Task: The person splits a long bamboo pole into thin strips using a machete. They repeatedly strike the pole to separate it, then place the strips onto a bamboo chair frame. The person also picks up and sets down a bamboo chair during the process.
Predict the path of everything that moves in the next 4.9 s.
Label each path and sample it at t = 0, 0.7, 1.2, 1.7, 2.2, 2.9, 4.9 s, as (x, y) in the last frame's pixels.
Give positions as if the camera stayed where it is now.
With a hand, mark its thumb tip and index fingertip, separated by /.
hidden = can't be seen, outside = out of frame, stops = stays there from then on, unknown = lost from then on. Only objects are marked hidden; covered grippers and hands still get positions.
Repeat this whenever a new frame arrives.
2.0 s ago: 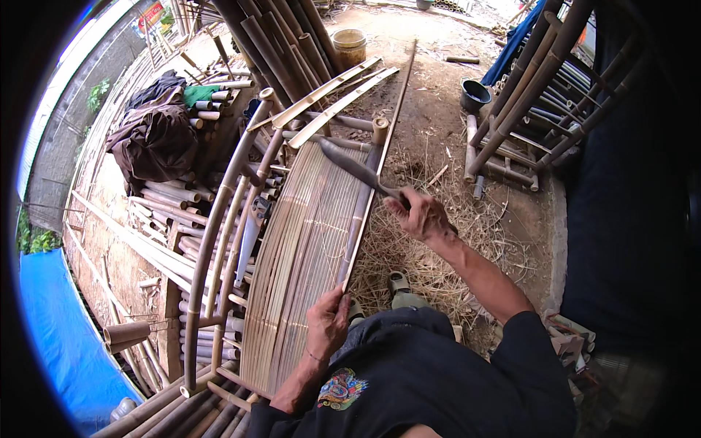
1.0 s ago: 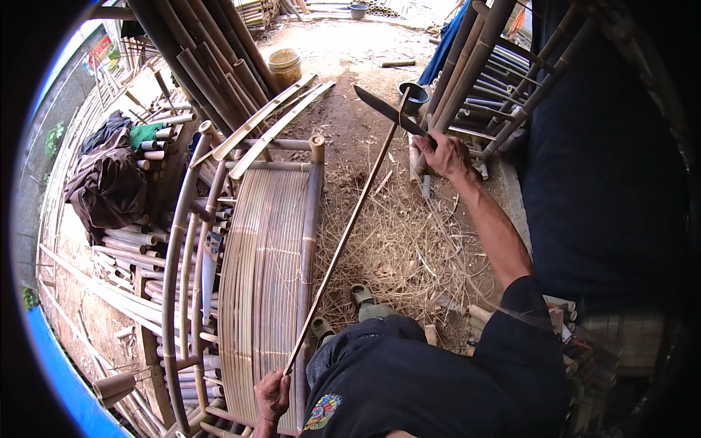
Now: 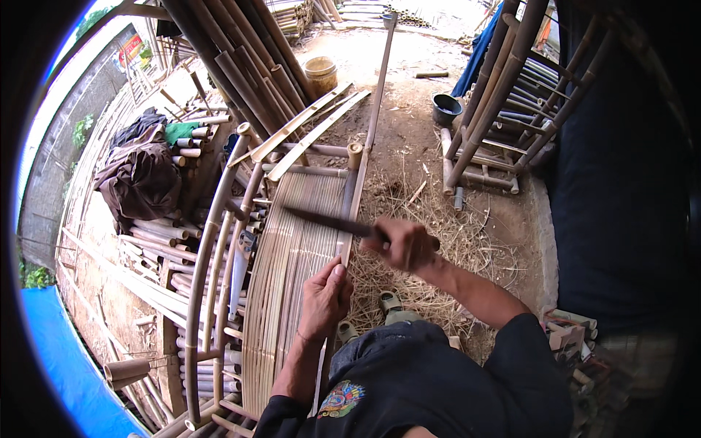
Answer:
machete: (356, 228) (347, 229) (370, 183) (359, 249) (363, 251) (408, 163) (394, 192)
long thin bamboo strip: (357, 197) (354, 205) (369, 211) (369, 210) (376, 213) (387, 227) (395, 220)
left hand: (340, 267)/(352, 262) (337, 289)/(344, 277) (346, 299)/(355, 285) (345, 303)/(354, 290) (348, 311)/(354, 297) (349, 334)/(355, 320) (355, 319)/(367, 300)
right hand: (363, 247)/(381, 237) (365, 249)/(381, 237) (383, 206)/(403, 200) (378, 262)/(392, 239) (383, 270)/(398, 245) (420, 189)/(435, 195) (411, 208)/(431, 200)

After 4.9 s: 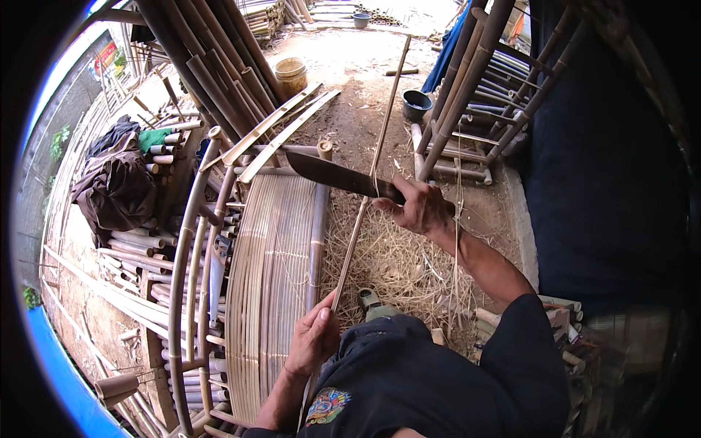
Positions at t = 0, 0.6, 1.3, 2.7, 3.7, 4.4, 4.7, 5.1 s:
machete: (361, 183) (444, 103) (345, 236) (524, 119) (341, 193) (277, 297) (287, 241) (301, 211)
long thin bamboo strip: (363, 210) (392, 228) (355, 193) (387, 227) (295, 259) (261, 254) (273, 244) (294, 231)
left hand: (329, 312)/(340, 293) (295, 384)/(313, 372) (328, 288)/(339, 281) (286, 369)/(289, 363) (297, 325)/(274, 299) (266, 310)/(274, 314) (277, 304)/(281, 302) (291, 319)/(293, 312)
right hand: (379, 198)/(399, 190) (456, 123)/(468, 130) (362, 252)/(376, 231) (524, 120)/(508, 138) (321, 200)/(323, 209) (285, 309)/(301, 287) (291, 265)/(313, 253) (308, 228)/(333, 227)

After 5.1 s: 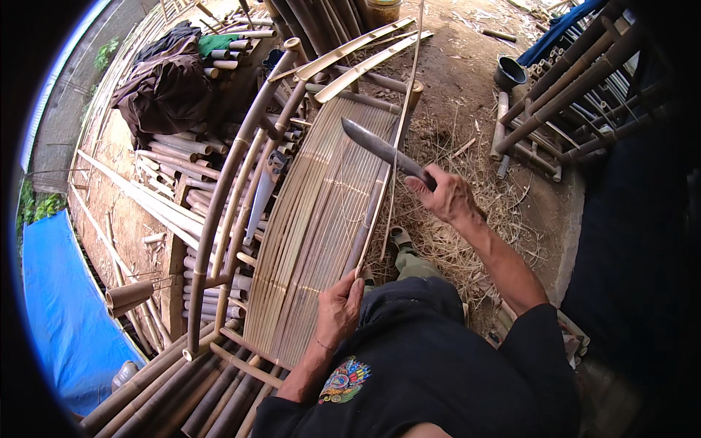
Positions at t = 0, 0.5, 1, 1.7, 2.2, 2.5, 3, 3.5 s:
machete: (402, 161) (502, 100) (373, 234) (380, 215) (424, 145) (538, 89) (378, 218) (438, 145)
long thin bamboo strip: (387, 181) (429, 182) (377, 166) (395, 165) (404, 163) (414, 165) (386, 165) (403, 173)
left hand: (359, 281)/(361, 270) (328, 338)/(331, 332) (358, 244)/(371, 240) (358, 279)/(364, 263) (331, 325)/(339, 310) (327, 336)/(336, 319) (361, 264)/(367, 251) (343, 326)/(349, 311)
right hand: (408, 184)/(430, 188) (500, 113)/(505, 132) (379, 254)/(403, 235) (398, 230)/(416, 212) (443, 173)/(455, 164) (535, 86)/(530, 104) (383, 240)/(409, 223) (447, 156)/(469, 159)

